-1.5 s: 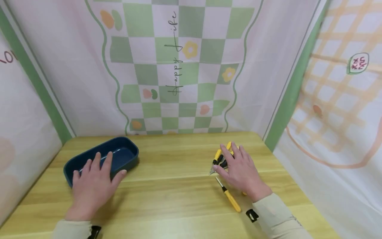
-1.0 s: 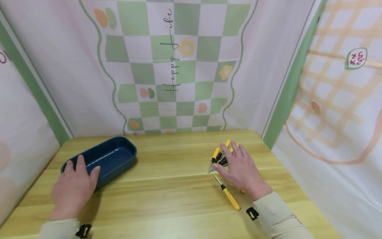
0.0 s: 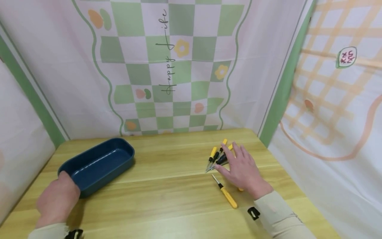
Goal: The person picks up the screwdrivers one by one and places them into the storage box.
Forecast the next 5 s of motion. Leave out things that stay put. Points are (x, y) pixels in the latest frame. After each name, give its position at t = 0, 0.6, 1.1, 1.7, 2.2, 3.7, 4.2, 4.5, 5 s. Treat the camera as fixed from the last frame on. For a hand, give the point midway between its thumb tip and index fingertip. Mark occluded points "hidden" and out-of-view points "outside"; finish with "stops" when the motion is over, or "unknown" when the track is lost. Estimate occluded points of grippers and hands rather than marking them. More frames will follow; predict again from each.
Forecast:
dark blue storage box: (97, 166) (104, 167) (110, 168) (114, 169) (119, 169) (132, 173) (134, 173) (136, 173) (141, 174)
left hand: (74, 181) (79, 180) (82, 177) (86, 177) (90, 175) (105, 173) (107, 172) (108, 172) (114, 173)
right hand: (227, 154) (232, 155) (233, 157) (233, 161) (233, 166) (231, 190) (230, 193) (232, 195) (233, 195)

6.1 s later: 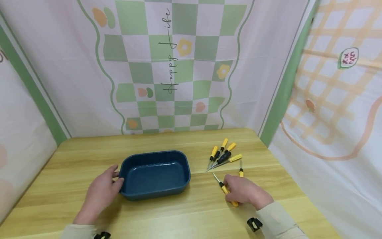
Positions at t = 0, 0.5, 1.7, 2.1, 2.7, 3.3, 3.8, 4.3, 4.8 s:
dark blue storage box: (155, 175) (159, 176) (167, 179) (169, 181) (171, 181) stops
yellow-handled screwdriver: (226, 191) (226, 190) (224, 176) (222, 172) (216, 166) (207, 163) (200, 165) (193, 167) (189, 169)
left hand: (128, 171) (133, 174) (142, 176) (144, 177) (146, 178) (148, 177) stops
right hand: (234, 192) (233, 192) (231, 177) (229, 173) (225, 168) (215, 165) (208, 166) (201, 168) (197, 169)

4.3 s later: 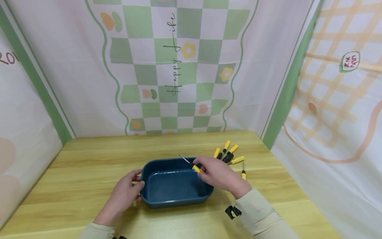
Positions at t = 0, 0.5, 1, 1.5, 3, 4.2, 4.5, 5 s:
yellow-handled screwdriver: (196, 168) (192, 169) (188, 172) (185, 174) (185, 180) (187, 183) stops
right hand: (203, 168) (200, 169) (197, 172) (195, 173) (195, 175) (195, 173) stops

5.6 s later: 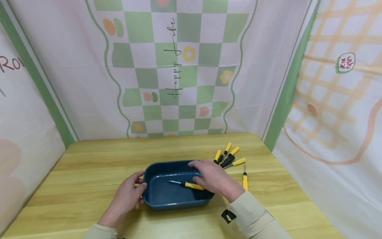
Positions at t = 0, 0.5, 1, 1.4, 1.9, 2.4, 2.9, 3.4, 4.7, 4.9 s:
right hand: (199, 171) (202, 169) (206, 166) (211, 164) (219, 160) (226, 157) (236, 156) (242, 158) (247, 166) (248, 167)

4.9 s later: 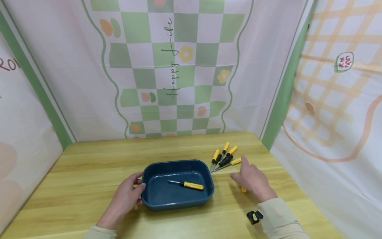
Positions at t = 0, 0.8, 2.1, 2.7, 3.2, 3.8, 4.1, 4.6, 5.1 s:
yellow-handled screwdriver: (244, 189) (244, 189) (244, 189) (245, 174) (245, 174) (241, 180) (241, 180) (244, 180) (247, 176)
right hand: (246, 166) (249, 172) (251, 175) (252, 176) (252, 181) (252, 184) (251, 186) (252, 189) (253, 184)

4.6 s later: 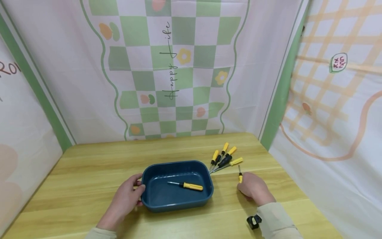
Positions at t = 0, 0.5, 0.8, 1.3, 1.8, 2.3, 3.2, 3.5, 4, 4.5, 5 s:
yellow-handled screwdriver: (241, 179) (243, 175) (241, 172) (235, 167) (230, 163) (225, 160) (215, 161) (212, 161) (207, 162) (201, 164) (196, 168)
right hand: (251, 189) (252, 183) (251, 180) (243, 172) (239, 167) (233, 164) (224, 164) (221, 165) (216, 166) (211, 169) (206, 172)

